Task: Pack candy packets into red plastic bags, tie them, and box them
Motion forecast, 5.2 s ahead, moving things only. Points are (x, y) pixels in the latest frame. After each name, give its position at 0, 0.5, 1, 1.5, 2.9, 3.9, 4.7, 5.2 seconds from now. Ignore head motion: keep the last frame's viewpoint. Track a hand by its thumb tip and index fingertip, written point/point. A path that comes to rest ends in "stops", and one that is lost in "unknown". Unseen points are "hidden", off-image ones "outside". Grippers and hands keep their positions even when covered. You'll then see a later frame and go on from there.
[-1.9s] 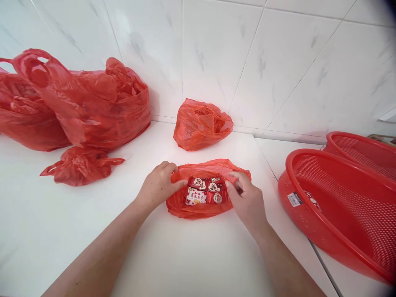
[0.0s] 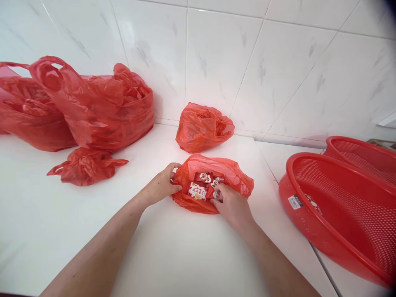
right hand: (215, 200)/(215, 194) (213, 202)/(208, 190) (216, 197)/(216, 181) (216, 199)/(217, 183) (211, 203)/(206, 202) (211, 198)/(209, 199) (209, 200)/(209, 200) (206, 202)/(203, 193)

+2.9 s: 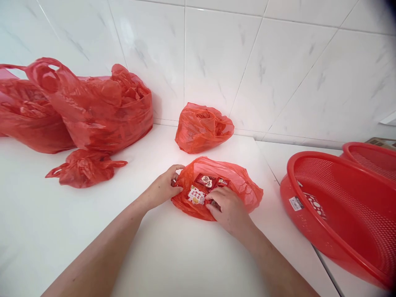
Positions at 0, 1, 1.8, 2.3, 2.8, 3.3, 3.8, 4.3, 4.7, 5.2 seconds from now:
red candy packet with round label: (211, 202) (211, 200) (211, 199) (209, 201) (211, 199) (213, 200) (214, 200) (215, 199) (217, 196) (216, 196)
left hand: (183, 188)/(186, 169) (182, 187)/(185, 169) (183, 187)/(186, 170) (183, 188)/(186, 170) (183, 188)/(187, 170) (183, 188)/(186, 170) (183, 188)/(187, 170) (182, 188)/(186, 170) (182, 187)/(186, 169) (184, 182)/(178, 164)
right hand: (211, 204)/(206, 204) (211, 200)/(209, 200) (209, 201)/(209, 201) (206, 203)/(203, 194) (211, 198)/(209, 198) (213, 201)/(215, 195) (215, 204)/(214, 198) (215, 203)/(215, 198) (224, 192)/(218, 182) (239, 179)/(250, 164)

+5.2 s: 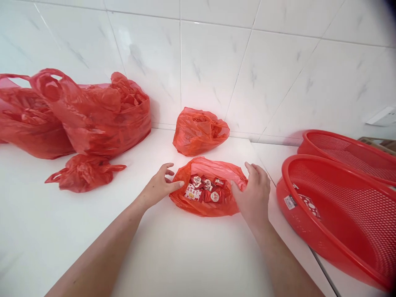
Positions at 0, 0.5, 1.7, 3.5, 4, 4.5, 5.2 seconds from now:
red plastic bag of assorted candy: (208, 187) (208, 187) (206, 177) (201, 188) (206, 186) (201, 189) (206, 188)
left hand: (182, 184)/(176, 166) (173, 169)/(173, 165) (175, 187)/(174, 160) unknown
right hand: (235, 180)/(244, 165) (254, 174)/(252, 183) (235, 184)/(235, 151) (196, 173)/(193, 170) (203, 167)/(204, 171) (206, 170)/(207, 181) (210, 172)/(206, 169)

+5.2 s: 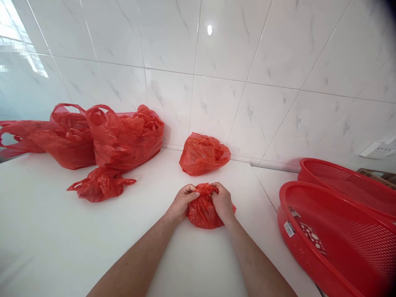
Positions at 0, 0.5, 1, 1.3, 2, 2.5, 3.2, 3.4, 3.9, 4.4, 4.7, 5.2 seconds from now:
red plastic bag of assorted candy: (207, 207) (207, 206) (213, 201) (214, 198) (206, 204) (134, 178) (129, 184) stops
red plastic bag stuffed with spare bags: (204, 154) (204, 154) (204, 154) (204, 154) (204, 154) (204, 154) (204, 154) (202, 152) (200, 153) (201, 157) (202, 158) (194, 151)
small crumpled red plastic bag: hidden hidden hidden hidden hidden hidden hidden hidden hidden hidden (226, 141) (247, 155)
left hand: (199, 192)/(195, 195) (200, 192)/(195, 194) (191, 184)/(189, 189) (187, 182)/(185, 187) (206, 206)/(202, 193) (139, 175)/(123, 170) (191, 196)/(194, 180) (193, 191)/(195, 173) (197, 185)/(200, 171) (198, 185)/(199, 171) (198, 184)/(198, 172) (200, 176)/(191, 160)
right hand: (212, 192)/(208, 188) (219, 183)/(214, 183) (237, 190)/(237, 185) (240, 193)/(240, 187) (218, 192)/(216, 196) (219, 192)/(216, 194) (212, 174)/(220, 162) (207, 169)/(207, 163) (213, 149)/(209, 144) (206, 147)/(208, 149) (225, 136)/(229, 139) (242, 161)/(240, 164)

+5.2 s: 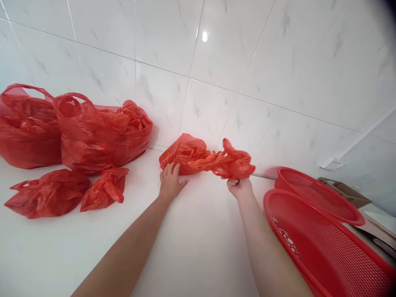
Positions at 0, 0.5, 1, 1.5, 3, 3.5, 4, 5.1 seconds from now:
small crumpled red plastic bag: (235, 163) (227, 181) (224, 174) stops
thin red plastic bag with loop handles: (201, 163) (173, 179) (188, 205) (194, 206) (204, 206) (202, 211) (200, 216) (193, 232)
left hand: (188, 181)/(180, 165) (170, 179)/(171, 184) (184, 191)/(185, 190) (181, 189)/(178, 191) (176, 186)/(178, 187) (220, 254)/(228, 263) (186, 207)/(196, 194) (181, 213)/(193, 209)
right hand: (231, 169)/(229, 171) (233, 186)/(231, 189) (204, 206)/(203, 209) (229, 199)/(228, 201) unknown

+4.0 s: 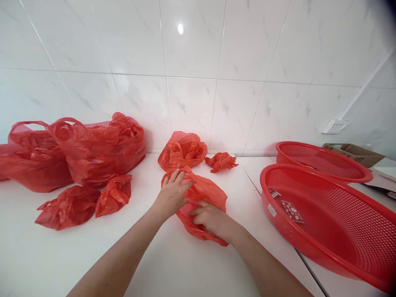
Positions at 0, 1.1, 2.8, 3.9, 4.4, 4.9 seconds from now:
thin red plastic bag with loop handles: (199, 203) (196, 218) (196, 211) stops
red and white patterned candy packets: (291, 211) (291, 211) hidden (280, 191) (280, 184) (280, 177)
left hand: (186, 197)/(193, 184) (181, 203)/(193, 198) (169, 188)/(167, 187) (173, 190)/(172, 191) (174, 191)/(172, 190) (175, 193)/(175, 190)

